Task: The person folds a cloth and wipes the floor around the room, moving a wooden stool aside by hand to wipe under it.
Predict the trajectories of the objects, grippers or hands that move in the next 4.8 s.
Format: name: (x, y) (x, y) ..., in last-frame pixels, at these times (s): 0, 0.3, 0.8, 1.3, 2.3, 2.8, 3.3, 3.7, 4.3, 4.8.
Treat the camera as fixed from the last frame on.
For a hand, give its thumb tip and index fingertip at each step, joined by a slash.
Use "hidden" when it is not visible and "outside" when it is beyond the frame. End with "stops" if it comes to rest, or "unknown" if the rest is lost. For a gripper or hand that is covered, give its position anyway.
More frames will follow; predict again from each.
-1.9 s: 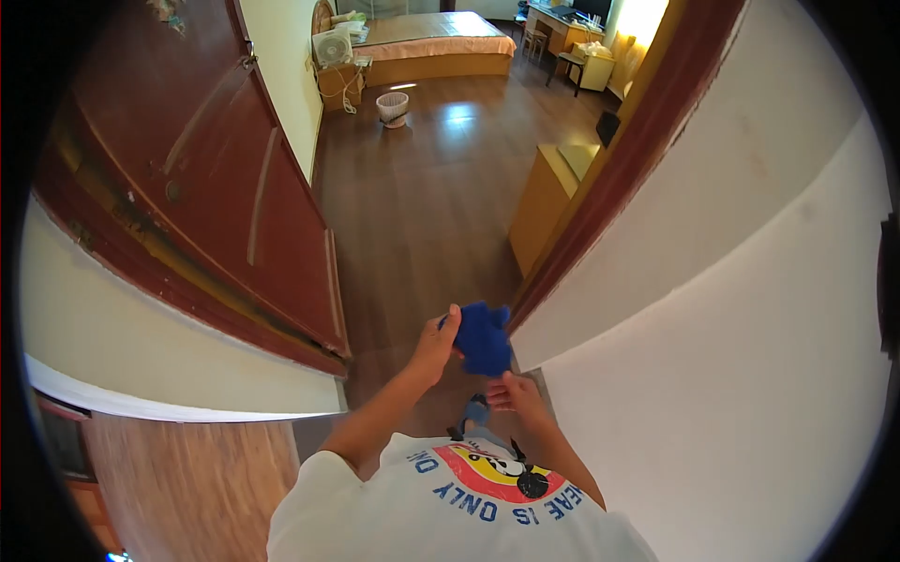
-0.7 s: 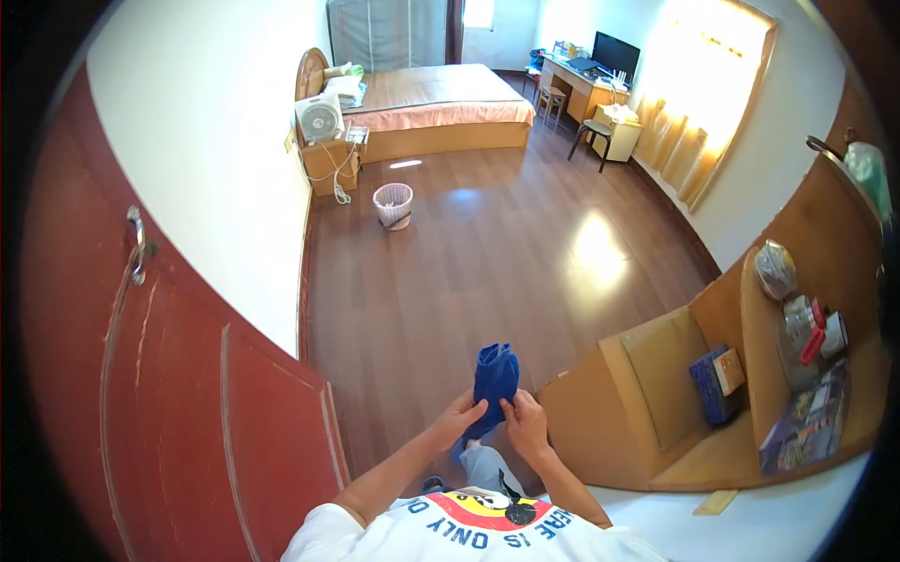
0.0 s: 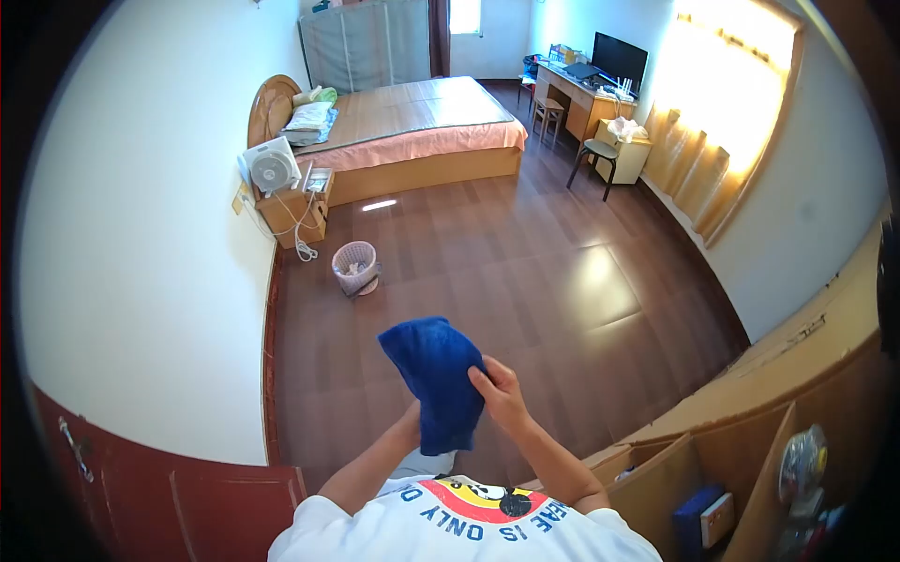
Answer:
blue cloth: (440, 377) (508, 276) (575, 184) (585, 133) (591, 101) (563, 75) (544, 68) (525, 55) (509, 48) (502, 50)
left hand: (445, 382)/(462, 380) (507, 274)/(517, 279) (569, 175)/(580, 181) (563, 121)/(570, 125) (572, 111)/(569, 116) (540, 72)/(548, 77) (525, 58)/(532, 63) (511, 49)/(512, 52) (496, 44)/(495, 48) (493, 48)/(492, 50)
right hand: (468, 369)/(459, 366) (537, 257)/(533, 261) (584, 213)/(581, 208) (608, 136)/(598, 134) (589, 88)/(588, 87) (568, 72)/(565, 70) (556, 70)/(551, 71) (538, 55)/(533, 57) (523, 47)/(522, 48) (514, 51)/(513, 52)

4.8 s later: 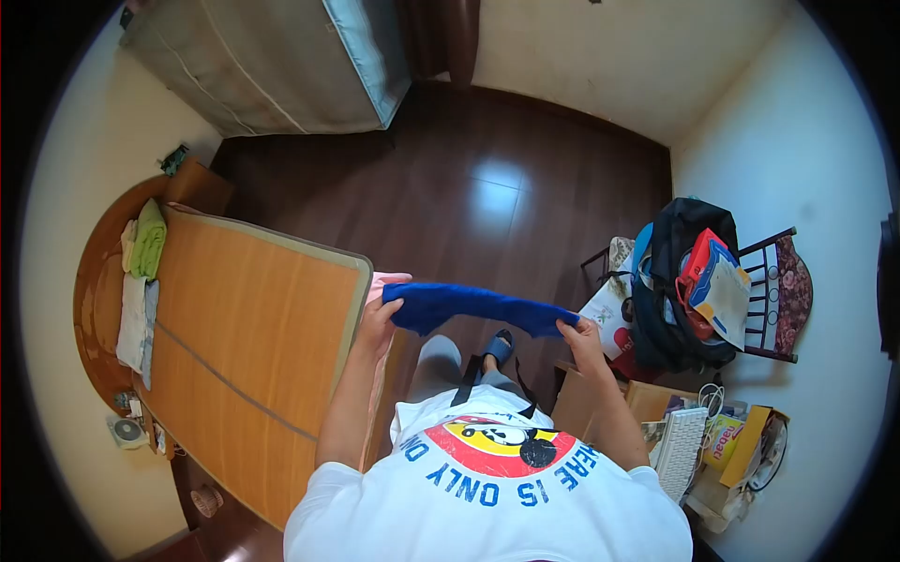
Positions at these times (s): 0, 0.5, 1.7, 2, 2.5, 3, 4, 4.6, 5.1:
blue cloth: (478, 305) (502, 265) (554, 122) (592, 104) (611, 92) (592, 146) (586, 153) (578, 146) (629, 155)
left hand: (400, 304)/(409, 287) (436, 241)/(440, 237) (505, 99)/(507, 101) (549, 80)/(549, 84) (581, 73)/(580, 75) (562, 148)/(566, 147) (576, 155)/(583, 150) (577, 169)/(582, 163) (624, 167)/(630, 163)
right hand: (556, 323)/(551, 318) (567, 288)/(563, 279) (607, 150)/(604, 146) (638, 133)/(636, 130) (648, 112)/(646, 109) (614, 174)/(611, 171) (595, 164)/(602, 160) (576, 146)/(579, 134) (631, 154)/(640, 150)

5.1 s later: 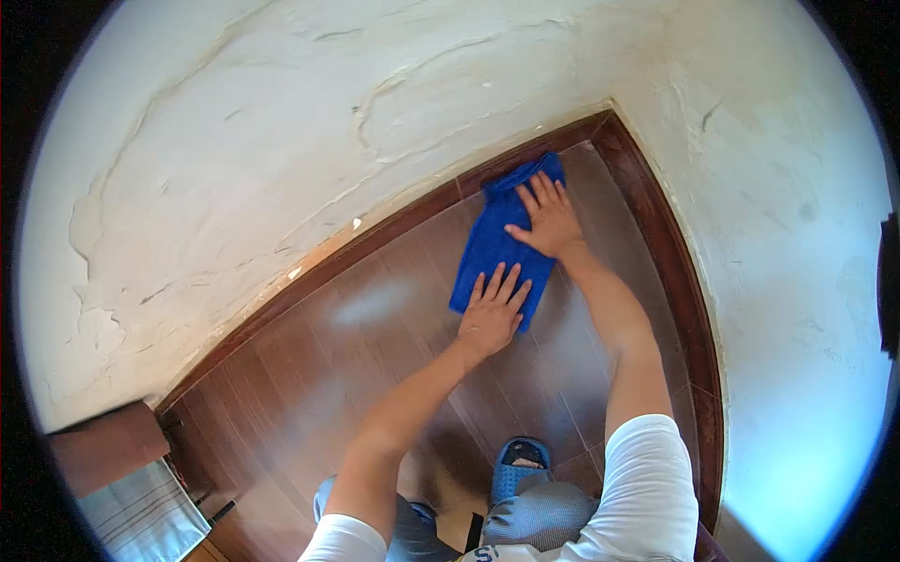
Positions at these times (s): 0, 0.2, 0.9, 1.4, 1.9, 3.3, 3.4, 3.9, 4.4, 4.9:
blue cloth: (506, 244) (538, 206) (620, 348) (637, 417) (628, 399) (578, 401) (576, 403) (585, 409) (564, 332) (495, 370)
left hand: (519, 317)/(528, 283) (543, 280)/(549, 246) (587, 406)/(609, 380) (594, 439)/(609, 431) (582, 386)/(588, 381) (549, 354)/(549, 342) (547, 354)/(548, 340) (556, 364)/(555, 359) (437, 355)/(434, 344) (410, 408)/(407, 401)
right hand: (508, 227)/(521, 182) (548, 191)/(576, 156) (630, 355)/(667, 337) (643, 437)/(674, 428) (632, 447)/(644, 425) (623, 434)/(618, 435) (617, 438)/(610, 441) (628, 447)/(623, 446) (654, 348)/(655, 336) (580, 373)/(578, 368)

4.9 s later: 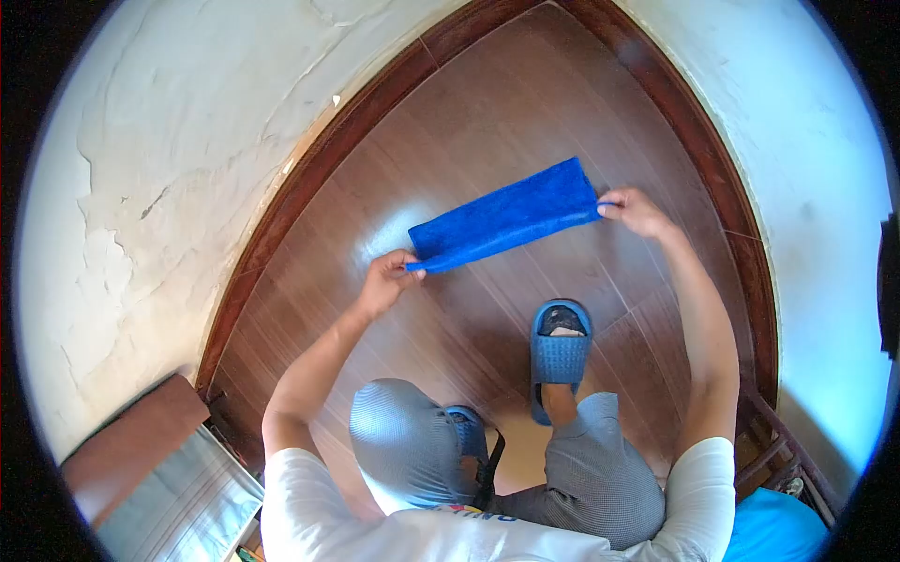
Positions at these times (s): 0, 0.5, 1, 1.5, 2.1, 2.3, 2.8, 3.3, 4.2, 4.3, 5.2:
blue cloth: (505, 218) (501, 211) (515, 313) (530, 295) (705, 326) (710, 325) (674, 339) (673, 399) (714, 382) (712, 381) (661, 403)
left hand: (423, 277)/(419, 270) (463, 265)/(479, 231) (483, 384)/(492, 348) (513, 381)/(535, 340) (673, 368)/(691, 343) (687, 354)/(704, 333) (631, 366)/(658, 347) (626, 410)/(651, 394) (607, 327)/(641, 281) (606, 327)/(640, 281) (649, 401)/(677, 397)
right hand: (597, 212)/(595, 210) (527, 205)/(551, 179) (527, 318)/(542, 279) (520, 307)/(534, 244) (707, 318)/(742, 320) (717, 317)/(745, 331) (674, 332)/(710, 341) (680, 395)/(715, 386) (723, 381)/(746, 383) (720, 382)/(742, 383) (655, 403)/(649, 435)

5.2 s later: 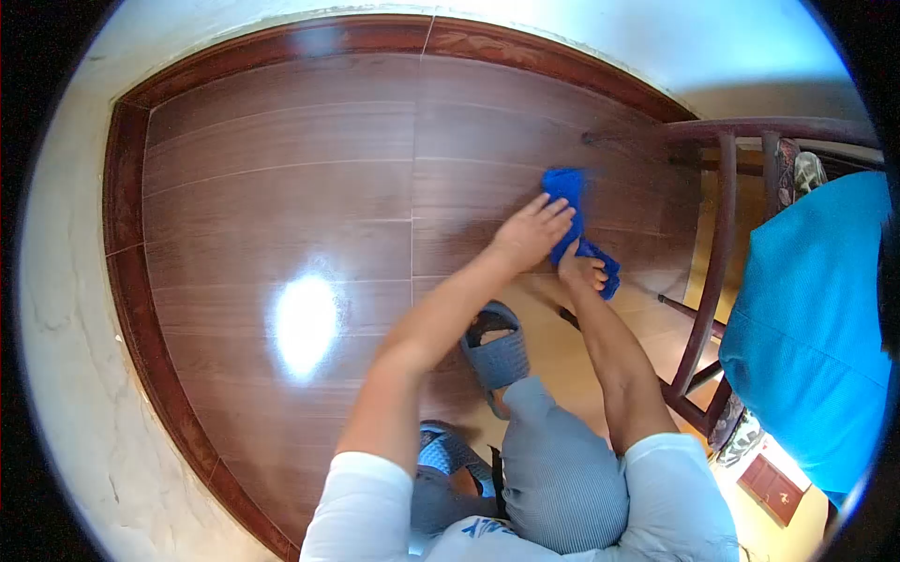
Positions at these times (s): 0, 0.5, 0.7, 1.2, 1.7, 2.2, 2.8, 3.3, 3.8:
blue cloth: (571, 235) (539, 222) (492, 250) (469, 280) (471, 291) (460, 358) (455, 350) (461, 363) (422, 441)
left hand: (545, 251)/(568, 218) (514, 237)/(521, 199) (463, 270)/(468, 231) (440, 317)/(437, 280) (448, 330)/(436, 300) (447, 393)/(428, 368) (461, 379)/(438, 352) (463, 380)/(437, 365) (434, 460)/(410, 458)
right hand: (573, 237)/(606, 266) (558, 248)/(586, 237) (518, 283)/(541, 259) (480, 304)/(515, 265) (513, 311)/(500, 282) (507, 359)/(483, 346) (513, 353)/(487, 339) (510, 358)/(485, 348) (445, 414)/(420, 424)

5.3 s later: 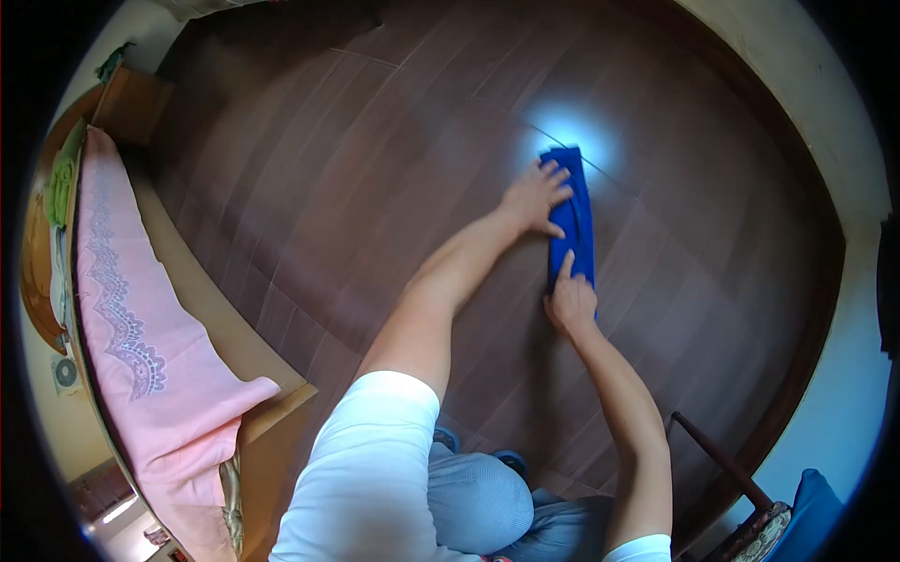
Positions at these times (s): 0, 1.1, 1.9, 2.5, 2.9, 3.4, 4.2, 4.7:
blue cloth: (570, 225) (483, 404) (554, 317) (575, 412) (617, 440) (595, 466) (573, 476) (528, 516)
left hand: (559, 238)/(567, 190) (446, 410)/(440, 397) (498, 340)/(512, 318) (506, 432)/(528, 428) (562, 448)/(585, 446) (557, 459)/(574, 461) (510, 468)/(538, 473) (474, 510)/(499, 511)
right hand: (549, 294)/(575, 253) (533, 427)/(503, 414) (596, 338)/(579, 313) (572, 412)/(621, 404) (615, 433)/(655, 435) (597, 462)/(632, 472) (573, 470)/(611, 477) (537, 509)/(566, 519)

